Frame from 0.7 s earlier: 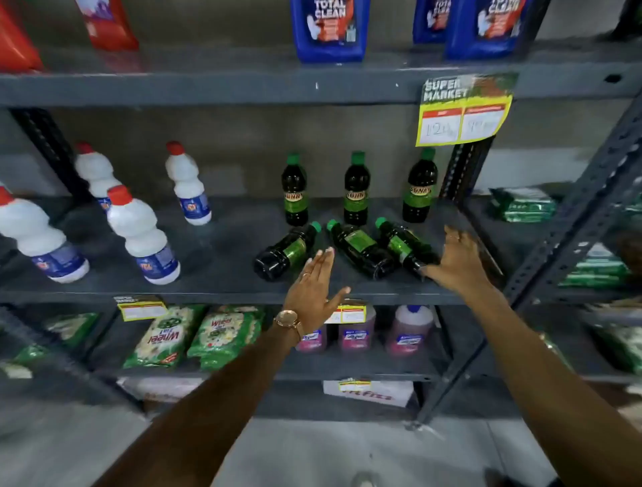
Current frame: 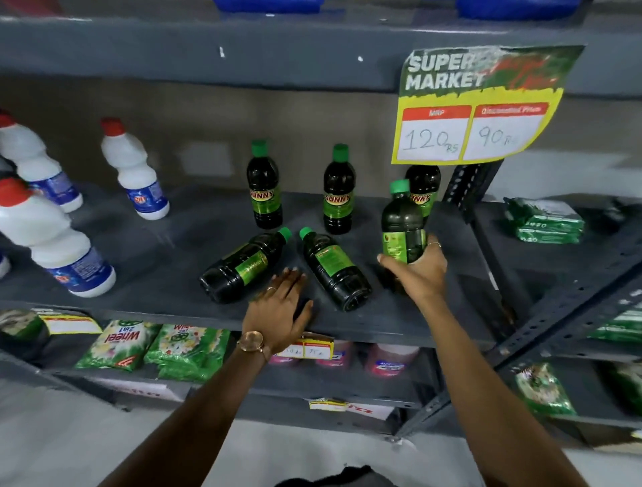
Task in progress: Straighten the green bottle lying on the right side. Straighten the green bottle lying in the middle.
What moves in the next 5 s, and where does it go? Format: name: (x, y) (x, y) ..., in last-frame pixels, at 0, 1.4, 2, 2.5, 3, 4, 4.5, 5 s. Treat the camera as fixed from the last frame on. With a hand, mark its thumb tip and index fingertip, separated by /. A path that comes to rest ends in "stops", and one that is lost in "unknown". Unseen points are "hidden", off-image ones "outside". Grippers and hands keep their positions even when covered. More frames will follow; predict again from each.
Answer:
dark bottle with green cap and label: (403, 235) (428, 236) (438, 266) (443, 286) stops
dark bottle with green cap and label: (335, 268) (335, 268) (335, 268) (335, 268) (335, 268) (344, 247) (342, 234) (340, 234)
left hand: (309, 302)/(301, 276) (308, 301)/(299, 276) (309, 301)/(299, 278) (310, 303)/(299, 280) (304, 302)/(305, 286) (201, 272)/(204, 253) stops
right hand: (379, 259)/(409, 245) (389, 262)/(430, 252) (406, 303)/(434, 279) (409, 335)/(439, 301) (414, 344)/(456, 320) (314, 252)/(361, 236) (304, 257)/(348, 241) (310, 269)/(347, 246)

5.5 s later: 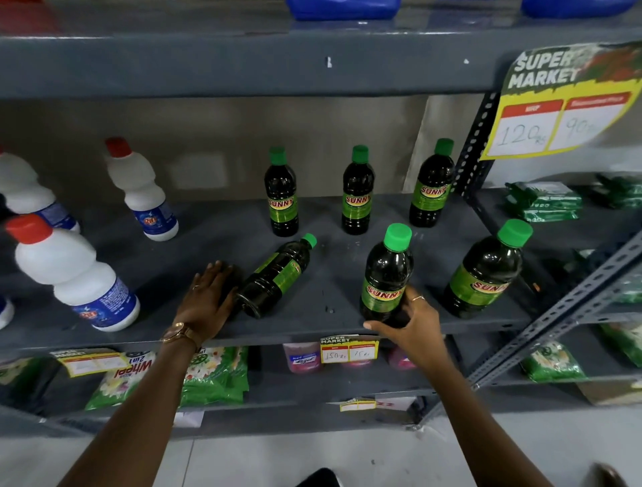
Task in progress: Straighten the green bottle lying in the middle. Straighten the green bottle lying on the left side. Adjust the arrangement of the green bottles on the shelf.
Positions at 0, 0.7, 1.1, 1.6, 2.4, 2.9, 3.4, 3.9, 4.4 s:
dark bottle with green cap and label: (276, 276) (276, 276) (276, 276) (276, 275) (284, 240) (285, 239) (283, 241) (283, 282) (275, 283)
left hand: (233, 291)/(228, 265) (232, 293)/(228, 266) (231, 294)/(227, 269) (228, 294)/(227, 268) (227, 291)/(224, 262) (229, 291)/(226, 265) (229, 292)/(226, 264) (230, 294)/(227, 266) (215, 313)/(182, 287)
right hand: (364, 327)/(385, 288) (367, 327)/(387, 290) (290, 327)/(312, 319) (265, 257)/(282, 272) (243, 273)/(292, 249) (245, 271)/(302, 248) (265, 288)/(289, 255) (271, 339)/(292, 300) (307, 353)/(323, 315)

